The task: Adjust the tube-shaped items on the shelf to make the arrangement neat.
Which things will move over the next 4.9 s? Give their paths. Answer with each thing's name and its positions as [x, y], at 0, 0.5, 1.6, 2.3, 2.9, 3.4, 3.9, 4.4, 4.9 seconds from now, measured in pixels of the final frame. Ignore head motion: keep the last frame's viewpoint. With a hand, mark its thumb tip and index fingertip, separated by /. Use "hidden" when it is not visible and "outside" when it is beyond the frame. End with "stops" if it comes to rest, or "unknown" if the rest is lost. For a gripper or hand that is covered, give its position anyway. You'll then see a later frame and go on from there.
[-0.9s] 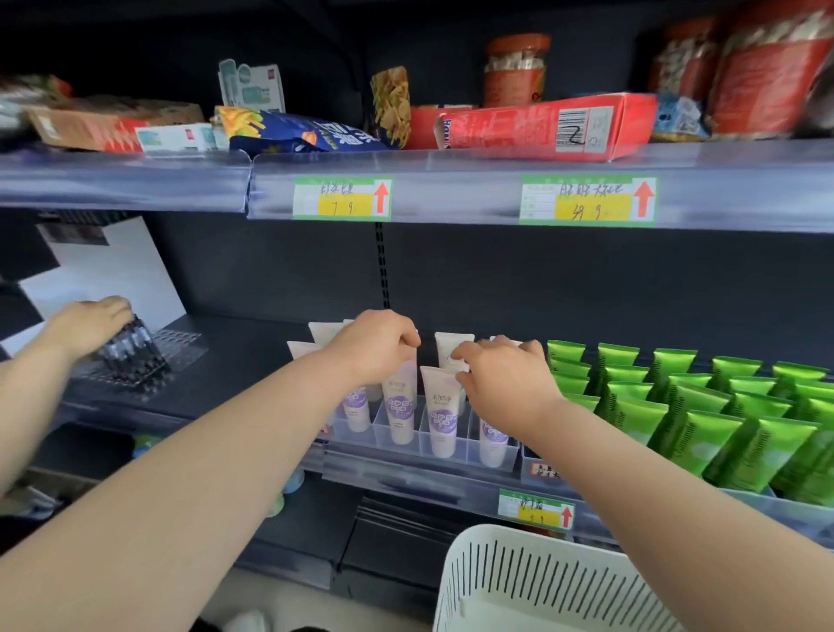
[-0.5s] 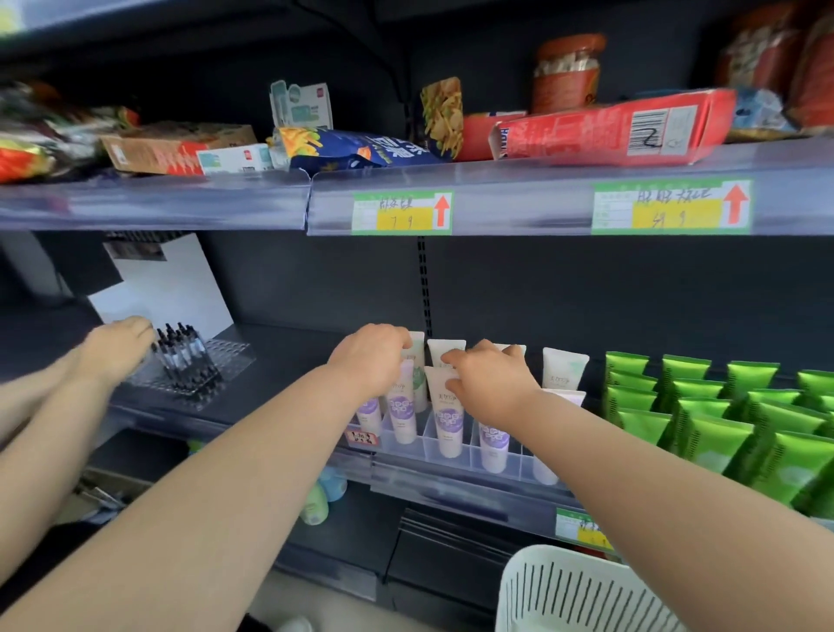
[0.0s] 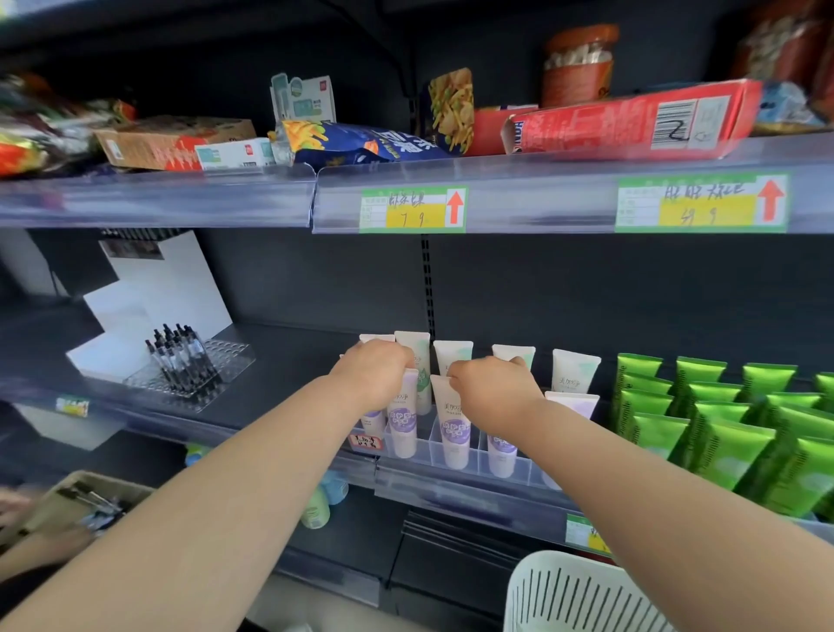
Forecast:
white tube with green label: [418, 366] [418, 366] [421, 385] [419, 346] [419, 346] [423, 371] [426, 366] [405, 357] [405, 357]
white tube with green label: [375, 339] [375, 339] [375, 339] [375, 339] [375, 339] hidden hidden hidden [367, 360]
left hand: [372, 378]/[400, 375] [359, 358]/[378, 343] [406, 344]/[438, 336] [496, 349]/[515, 340] [496, 345]/[505, 339] [417, 321]/[435, 306] [405, 334]/[419, 338] [360, 330]/[375, 329] [366, 332]/[380, 330]
right hand: [478, 382]/[465, 388] [467, 372]/[454, 365] [512, 367]/[491, 343] [581, 361]/[557, 352] [577, 356]/[560, 341] [484, 346]/[472, 334] [479, 343]/[481, 343] [443, 334]/[434, 325] [435, 335]/[427, 328]

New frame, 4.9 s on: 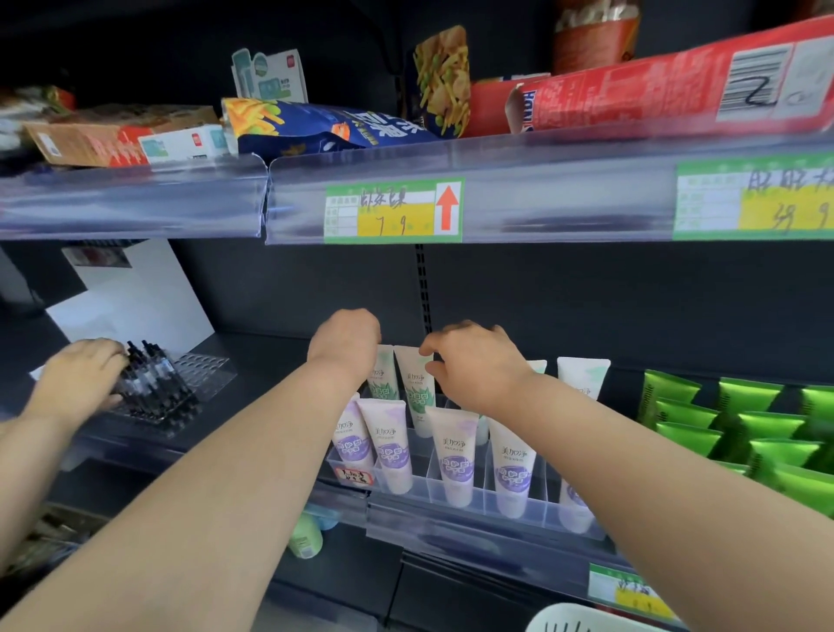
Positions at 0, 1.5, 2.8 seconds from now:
white tube with green label: [353, 381] [394, 387] [394, 387]
left hand: [352, 349]/[368, 346] outside/[658, 590] [603, 617]/[676, 568]
right hand: [430, 354]/[421, 345] outside/[785, 613] outside/[789, 608]

